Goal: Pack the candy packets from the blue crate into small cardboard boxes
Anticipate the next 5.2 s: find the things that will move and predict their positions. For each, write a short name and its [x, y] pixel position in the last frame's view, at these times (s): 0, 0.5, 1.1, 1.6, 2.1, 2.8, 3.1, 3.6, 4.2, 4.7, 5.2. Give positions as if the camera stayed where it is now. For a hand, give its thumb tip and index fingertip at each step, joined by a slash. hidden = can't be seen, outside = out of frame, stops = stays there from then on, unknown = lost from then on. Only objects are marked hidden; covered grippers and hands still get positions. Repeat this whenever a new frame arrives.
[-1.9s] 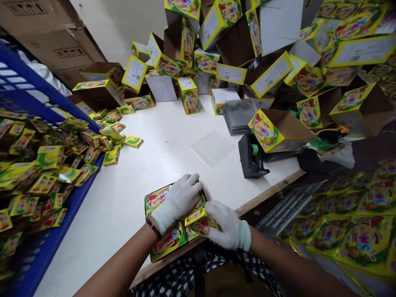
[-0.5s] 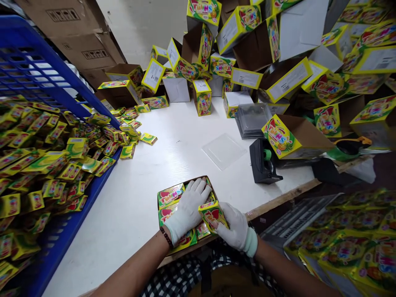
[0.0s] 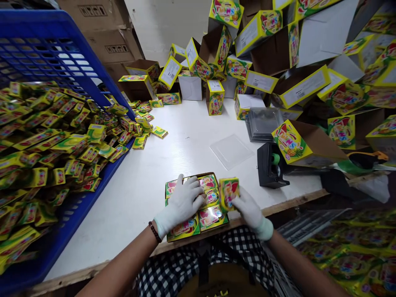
small cardboard box filled with candy packets: [196, 206] [191, 217] [195, 210] [195, 209] [193, 208] [193, 210] [191, 209] [194, 207] [191, 216] [196, 209] [194, 209]
yellow-green candy packet: [229, 194] [200, 180] hidden hidden hidden hidden hidden hidden hidden hidden hidden
yellow-green candy packet: hidden hidden hidden hidden hidden [193, 186] [204, 189] hidden hidden hidden hidden
yellow-green candy packet: hidden hidden hidden hidden hidden [68, 221] [68, 221] [79, 214] [161, 204] [196, 183] hidden
left hand: [205, 196]/[203, 199] [195, 180]/[192, 170] [178, 221]/[178, 204] [97, 182]/[91, 176] unknown
right hand: [229, 195]/[224, 191] [207, 177]/[196, 173] [201, 212]/[206, 215] [203, 216]/[200, 213] [217, 195]/[214, 192] [209, 188]/[202, 182] [205, 184]/[202, 180] [203, 191]/[203, 192] [187, 189]/[183, 183] [204, 177]/[198, 174] [200, 189]/[199, 175]

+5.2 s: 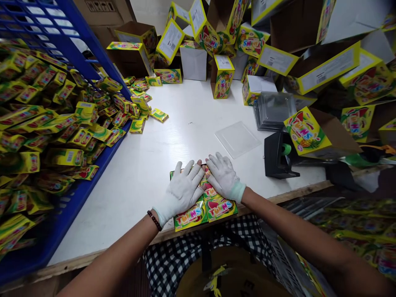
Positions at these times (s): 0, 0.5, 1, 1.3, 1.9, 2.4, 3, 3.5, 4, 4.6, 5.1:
small cardboard box filled with candy packets: [202, 198] [199, 196] [204, 190] [201, 190] [202, 195] [202, 204] [203, 196] stops
clear plastic lid: [238, 139] [238, 139] [238, 139] [238, 139] [230, 142] [200, 166] [203, 195] stops
left hand: [206, 186]/[207, 170] [210, 191]/[207, 171] [210, 202]/[212, 185] [209, 200]/[213, 183] [210, 203]/[215, 187] [174, 166]/[173, 149] [230, 183]/[228, 168] [235, 187]/[229, 173] [237, 188]/[230, 173] [237, 185]/[228, 175] [235, 182]/[229, 174]
right hand: [208, 178]/[206, 163] [209, 201]/[210, 178] [230, 187]/[227, 169] [276, 156]/[269, 157] [241, 138]/[248, 136] [230, 176]/[234, 162] [231, 194]/[226, 181] [239, 209]/[238, 201] [240, 211]/[240, 206] [304, 164]/[294, 166] [293, 183]/[291, 185]

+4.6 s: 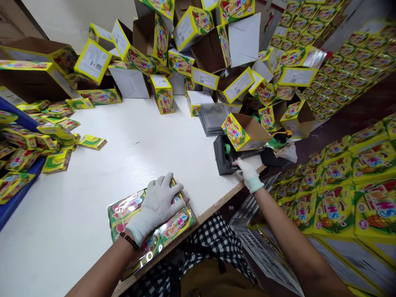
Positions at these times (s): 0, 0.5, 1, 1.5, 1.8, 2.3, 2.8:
small cardboard box filled with candy packets: [152, 226] [151, 225] [151, 225] [154, 225] [154, 225] [155, 224] [153, 218]
left hand: [188, 198]/[180, 191] [186, 195]/[181, 189] [183, 192]/[182, 188] [183, 193]/[183, 190] [178, 197]/[183, 188] [179, 196]/[183, 186] [147, 262]/[161, 244]
right hand: [239, 160]/[235, 164] [235, 179]/[235, 180] [233, 182]/[235, 184] [185, 198]/[189, 196] [183, 199]/[189, 199] [182, 202]/[188, 199] unknown

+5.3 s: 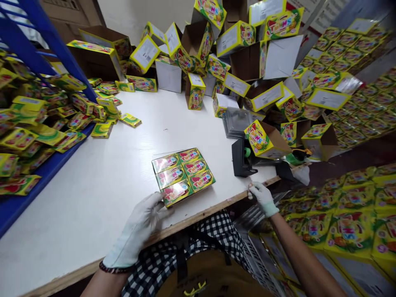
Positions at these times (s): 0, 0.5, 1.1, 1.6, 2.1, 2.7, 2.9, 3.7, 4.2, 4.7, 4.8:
small cardboard box filled with candy packets: [183, 176] [184, 176] [184, 176] [184, 175] [184, 176] [185, 174] [185, 173] [192, 177] [193, 179] [195, 180] [196, 177]
clear plastic lid: [183, 174] [184, 175] [184, 175] [184, 175] [184, 176] [185, 174] [185, 172] [192, 176] [193, 178] [195, 179] [196, 176]
left hand: [166, 192]/[170, 188] [167, 192]/[171, 192] [169, 203]/[166, 214] [175, 209]/[176, 212] [172, 205]/[176, 208] [182, 205]/[186, 199] [188, 197]/[184, 199] [168, 182]/[165, 192] [179, 186]/[173, 198] [177, 205]/[175, 205] [182, 211]/[182, 212]
right hand: [247, 184]/[249, 186] [184, 166]/[184, 146] [160, 178]/[165, 153] [164, 173]/[164, 153] [188, 201]/[191, 207] [188, 200]/[191, 208] [185, 198]/[190, 206] [202, 154]/[204, 153] [173, 178]/[164, 171] [187, 210]/[180, 194] [193, 210]/[184, 199]

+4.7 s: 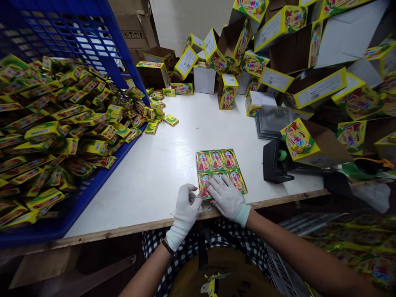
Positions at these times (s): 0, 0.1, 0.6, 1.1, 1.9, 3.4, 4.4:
small cardboard box filled with candy packets: [220, 174] [221, 172] [220, 172] [220, 171] [220, 173] [225, 178] [226, 159]
clear plastic lid: [220, 173] [221, 171] [220, 171] [220, 171] [220, 172] [225, 178] [226, 158]
left hand: [202, 193]/[200, 193] [206, 199]/[206, 201] [204, 196]/[208, 198] [204, 196]/[207, 197] [206, 198]/[215, 194] [201, 163]/[202, 163] [225, 179]/[225, 179]
right hand: [211, 200]/[205, 185] [216, 202]/[208, 190] [296, 170]/[289, 172] [290, 177]/[287, 180] [221, 198]/[220, 204] [221, 150]/[222, 143] [236, 188]/[230, 178]

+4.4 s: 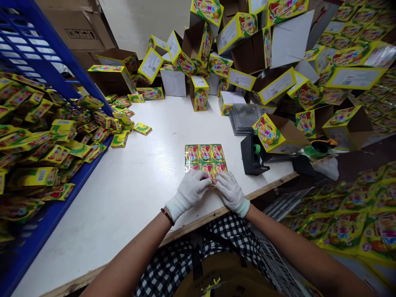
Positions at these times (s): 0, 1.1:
right hand: [220, 191]/[212, 183] [263, 161]/[261, 165]

